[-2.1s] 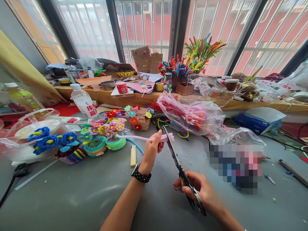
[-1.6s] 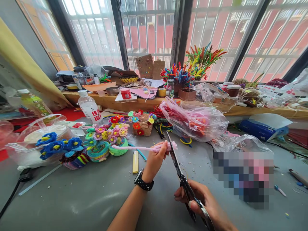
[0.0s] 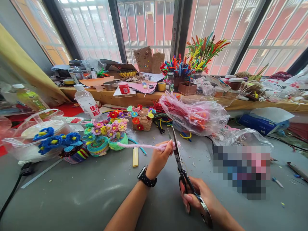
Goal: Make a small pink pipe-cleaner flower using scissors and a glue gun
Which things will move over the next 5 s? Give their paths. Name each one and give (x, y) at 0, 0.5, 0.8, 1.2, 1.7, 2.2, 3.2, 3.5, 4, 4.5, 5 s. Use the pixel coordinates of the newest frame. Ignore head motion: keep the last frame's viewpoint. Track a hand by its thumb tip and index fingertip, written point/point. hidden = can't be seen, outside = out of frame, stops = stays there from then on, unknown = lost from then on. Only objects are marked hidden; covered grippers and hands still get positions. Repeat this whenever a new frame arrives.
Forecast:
left hand: (163, 143)/(161, 156) (163, 144)/(160, 156) (163, 144)/(161, 155) (164, 144)/(160, 157) (163, 144)/(161, 156) (165, 143)/(162, 155) (158, 138)/(156, 150) (159, 139)/(158, 152) (160, 140)/(158, 153) (163, 142)/(161, 154) (162, 143)/(160, 155)
right hand: (173, 198)/(175, 197) (176, 197)/(176, 193) (173, 197)/(175, 195) (177, 200)/(173, 192) (172, 197)/(172, 193) (173, 193)/(173, 191) (188, 196)/(174, 192) (187, 193)/(175, 190) (173, 194)/(174, 193) (175, 192)/(175, 191) (172, 190)/(175, 190)

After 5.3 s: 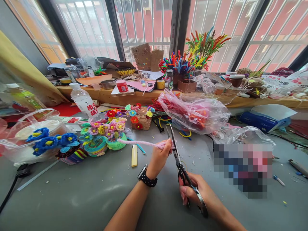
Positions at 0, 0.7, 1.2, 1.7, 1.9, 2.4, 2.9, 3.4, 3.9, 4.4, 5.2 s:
right hand: (168, 188)/(174, 191) (187, 201)/(173, 188) (190, 197)/(172, 185) (197, 204)/(173, 190) (197, 203)/(176, 191) (196, 211)/(173, 189) (188, 198)/(178, 194) (199, 203)/(180, 197) (178, 197)/(178, 196) (188, 195)/(177, 194) (188, 203)/(178, 197)

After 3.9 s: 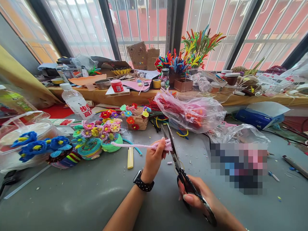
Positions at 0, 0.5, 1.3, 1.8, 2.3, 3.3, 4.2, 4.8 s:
left hand: (154, 141)/(156, 154) (157, 141)/(157, 154) (157, 142)/(157, 154) (159, 144)/(158, 156) (159, 144)/(158, 158) (159, 144)/(158, 156) (156, 142)/(155, 155) (153, 142)/(153, 155)
right hand: (174, 199)/(175, 197) (184, 197)/(174, 195) (184, 205)/(174, 198) (179, 201)/(174, 195) (176, 202)/(170, 196) (196, 206)/(167, 186) (179, 198)/(171, 194) (197, 205)/(166, 181)

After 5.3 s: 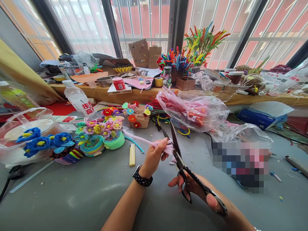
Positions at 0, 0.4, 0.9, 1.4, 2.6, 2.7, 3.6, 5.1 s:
large black-handled scissors: (183, 168) (181, 167) (182, 167) (181, 168) (186, 166) (187, 165) (196, 158) (199, 165)
pink pipe-cleaner bundle: (153, 144) (155, 143) (154, 143) (153, 143) (153, 142) (153, 142) (146, 141) (150, 140)
left hand: (156, 140)/(154, 153) (155, 139)/(154, 152) (157, 140)/(156, 154) (157, 139)/(156, 153) (155, 139)/(154, 152) (154, 139)/(153, 152) (153, 137)/(152, 137) (154, 138)/(154, 138)
right hand: (206, 206)/(170, 188) (208, 207)/(172, 189) (207, 206)/(170, 185) (188, 196)/(173, 192) (177, 181)/(183, 193) (177, 178)/(182, 189) (192, 172)/(192, 169) (171, 137)/(167, 136)

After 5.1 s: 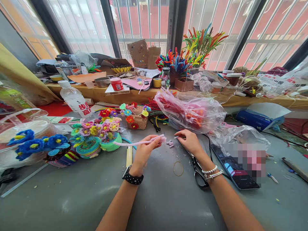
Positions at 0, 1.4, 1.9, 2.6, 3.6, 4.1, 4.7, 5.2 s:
pink pipe-cleaner bundle: (148, 142) (166, 148) (163, 149) (169, 150) (164, 146) (162, 144) (160, 141) (164, 145)
left hand: (152, 140)/(152, 140) (163, 149)/(162, 150) (158, 145)/(156, 147) (158, 147)/(160, 143) (157, 146)/(160, 145) (151, 140)/(154, 139) (152, 140)/(151, 141) (153, 141)/(154, 142)
right hand: (170, 138)/(166, 138) (161, 139)/(162, 142) (160, 137)/(160, 138) (157, 138)/(160, 138) (155, 141)/(156, 141) (156, 143)/(160, 145) (156, 142)/(156, 140) (152, 149)/(156, 153)

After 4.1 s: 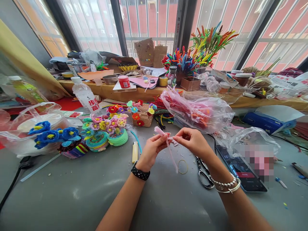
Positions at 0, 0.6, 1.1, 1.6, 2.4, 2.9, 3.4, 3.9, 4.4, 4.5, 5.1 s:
pink pipe-cleaner bundle: (167, 141) (165, 139) (169, 143) (174, 136) (171, 142) (170, 144) (168, 145) (171, 138) (171, 145) (170, 146) (175, 149)
left hand: (157, 137)/(159, 136) (158, 137)/(157, 138) (159, 138)/(159, 139) (158, 138)/(158, 139) (157, 137)/(157, 139) (158, 139)/(159, 141) (159, 141)/(158, 146) (154, 136)/(155, 137) (161, 141)/(160, 137) (164, 144)/(163, 144) (163, 143)/(165, 140)
right hand: (162, 140)/(165, 142) (161, 139)/(161, 138) (158, 145)/(161, 150) (165, 134)/(166, 139) (160, 145)/(165, 149) (159, 145)/(163, 150) (156, 147)/(162, 153) (159, 140)/(162, 144) (160, 147)/(166, 151) (159, 149)/(166, 153) (169, 136)/(170, 140)

